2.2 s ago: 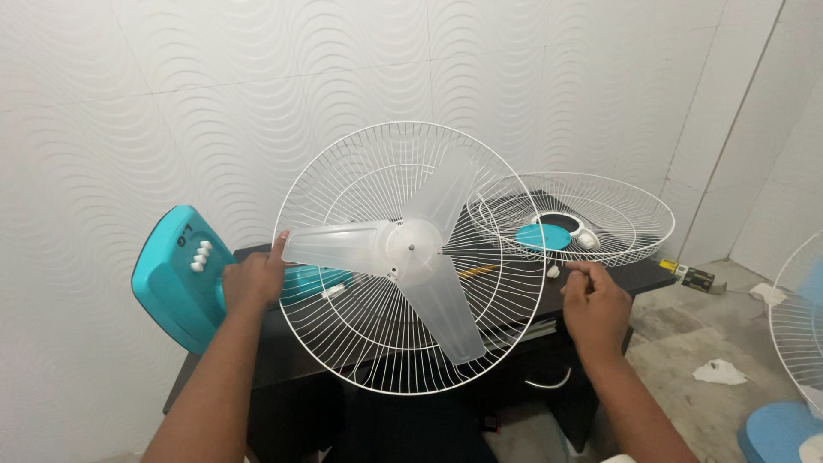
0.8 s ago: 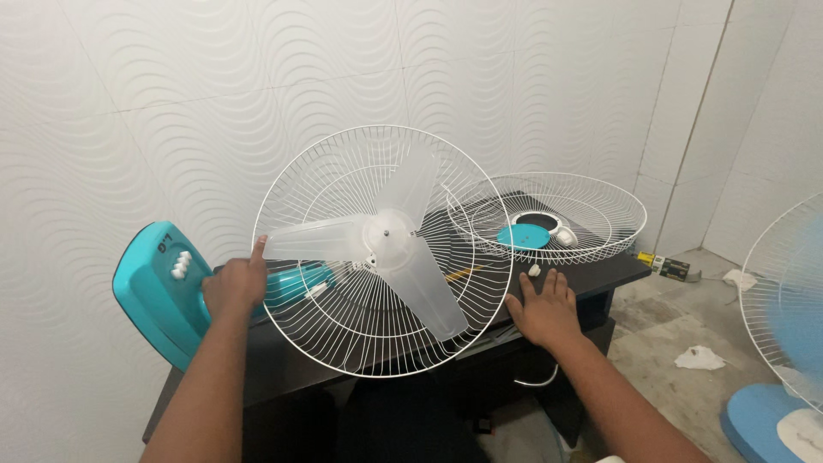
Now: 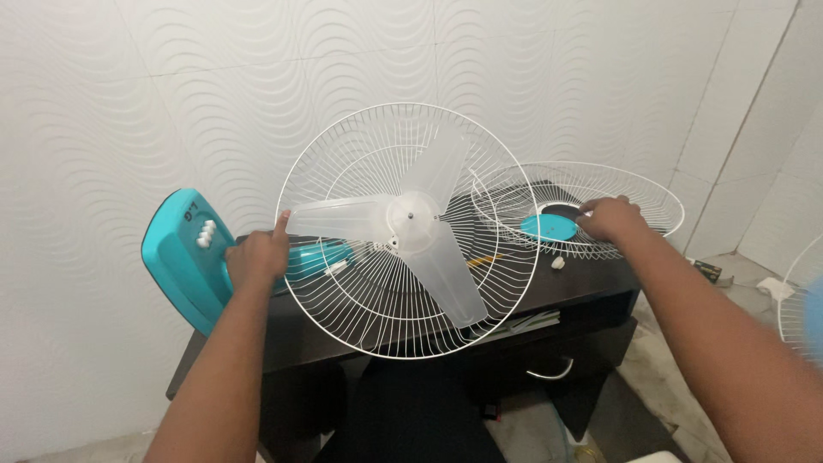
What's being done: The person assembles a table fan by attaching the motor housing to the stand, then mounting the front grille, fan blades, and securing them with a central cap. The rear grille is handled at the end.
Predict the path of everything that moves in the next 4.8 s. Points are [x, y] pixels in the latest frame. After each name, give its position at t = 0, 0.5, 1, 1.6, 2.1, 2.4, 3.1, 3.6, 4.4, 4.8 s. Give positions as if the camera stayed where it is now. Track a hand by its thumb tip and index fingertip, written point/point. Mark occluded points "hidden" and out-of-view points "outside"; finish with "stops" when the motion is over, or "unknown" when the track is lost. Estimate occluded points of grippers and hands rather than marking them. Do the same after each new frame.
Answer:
white blade cap nut: [588, 223] [586, 222] [535, 151] [406, 209] [410, 212] stops
left hand: [284, 215]/[277, 247] [286, 214]/[273, 251] [286, 216]/[280, 255] [286, 216]/[282, 256] [288, 217]/[282, 256] [290, 217]/[283, 254] [306, 185]/[293, 179] [405, 227]/[416, 205] [412, 236]/[419, 205] [422, 236]/[403, 209]
right hand: [581, 222]/[585, 212] [592, 238]/[592, 222] [538, 154]/[536, 139] [404, 224]/[411, 200] [411, 227]/[417, 199] [413, 223]/[415, 201] [416, 225]/[403, 205] [450, 217]/[444, 216] [440, 250]/[432, 242] [440, 249]/[433, 246]

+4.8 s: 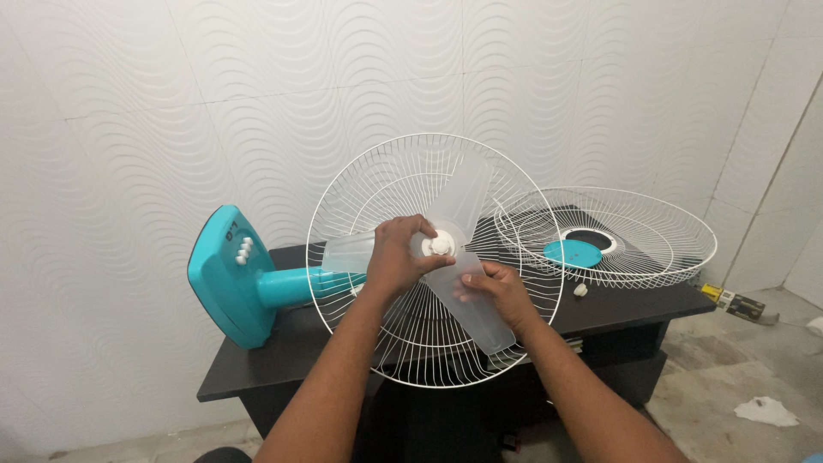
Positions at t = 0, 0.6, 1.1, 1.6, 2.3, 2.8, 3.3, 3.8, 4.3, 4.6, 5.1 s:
left hand: [449, 264]/[431, 237] [432, 263]/[444, 238] [444, 269]/[437, 239] [440, 263]/[442, 237] [441, 267]/[440, 241] [432, 267]/[441, 240] [434, 269]/[435, 241] [443, 271]/[442, 237] stops

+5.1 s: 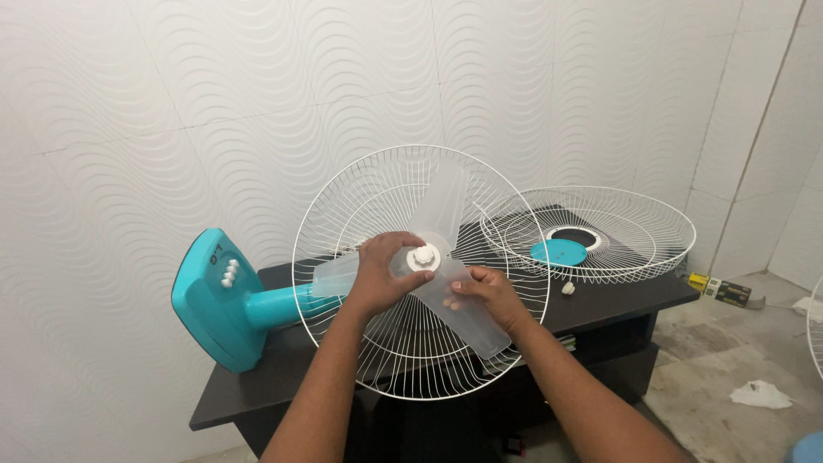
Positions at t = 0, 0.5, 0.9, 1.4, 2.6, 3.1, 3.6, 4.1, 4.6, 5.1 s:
left hand: [429, 279]/[419, 245] [430, 281]/[419, 248] [431, 282]/[423, 243] [430, 279]/[424, 243] [430, 265]/[428, 251] [423, 257]/[427, 249] [429, 261]/[427, 249] [429, 264]/[427, 244] [429, 267]/[426, 246] [419, 259]/[416, 246]

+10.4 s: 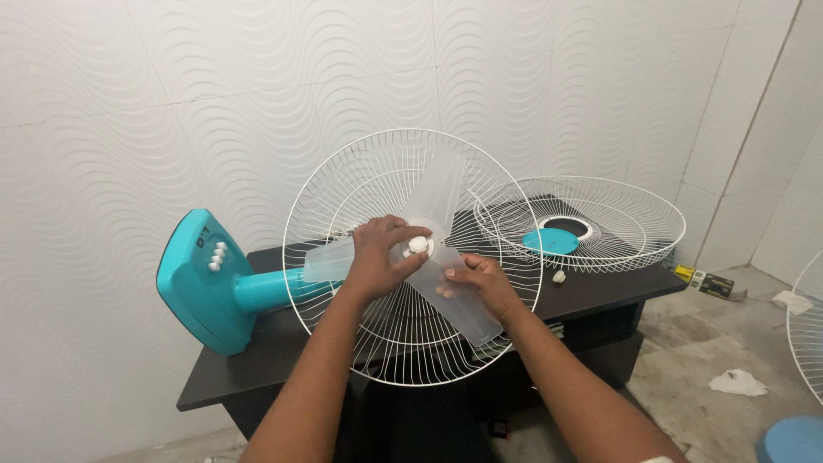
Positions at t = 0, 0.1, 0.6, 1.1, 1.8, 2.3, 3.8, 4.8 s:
left hand: [425, 258]/[427, 235] [425, 257]/[425, 235] [435, 254]/[418, 237] [426, 258]/[426, 236] [436, 259]/[420, 236] [431, 257]/[424, 236] [433, 257]/[428, 228] [440, 237]/[411, 243]
right hand: [449, 272]/[442, 268] [449, 272]/[442, 268] [450, 272]/[443, 267] [450, 272]/[442, 267] [450, 273]/[443, 268] [450, 271]/[442, 268] [452, 271]/[445, 270] [440, 281]/[435, 309]

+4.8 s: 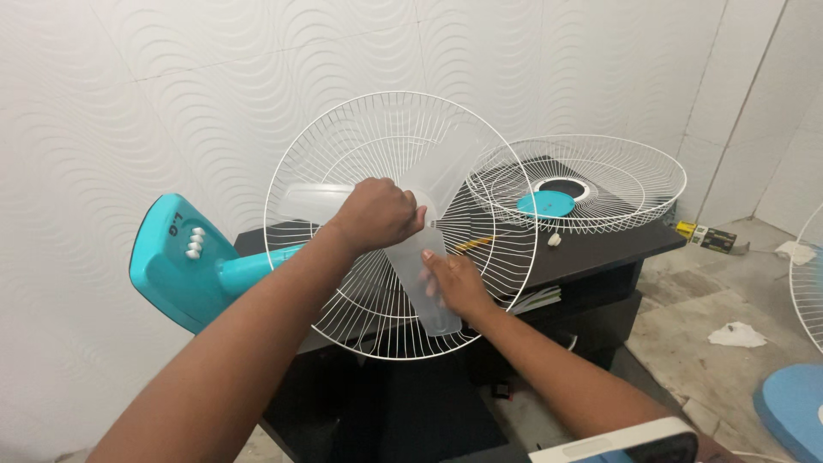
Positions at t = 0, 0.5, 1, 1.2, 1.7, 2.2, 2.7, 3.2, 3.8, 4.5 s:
white blade cap nut: [415, 210] hidden hidden hidden hidden hidden hidden [407, 216] [397, 218] [397, 218]
teal table fan with rear grille: [339, 251] [339, 251] [339, 251] [339, 251] [339, 251] [339, 251] [339, 251] [339, 251] [340, 254] [325, 225]
left hand: [424, 209]/[394, 216] [422, 208]/[396, 217] [423, 211]/[396, 218] [423, 209]/[398, 218] [422, 205]/[398, 218] [419, 205]/[400, 218] [414, 202]/[395, 219] [420, 221]/[395, 226] [320, 310]/[293, 277] [306, 270]/[270, 248]
right hand: [427, 253]/[424, 282] [370, 294]/[386, 315] [443, 216]/[456, 199] [444, 225]/[459, 212] [455, 231]/[459, 233] [442, 255]/[448, 267] [439, 256]/[447, 271] [437, 270]/[443, 284] [416, 361]/[432, 321] [403, 320]/[412, 282]

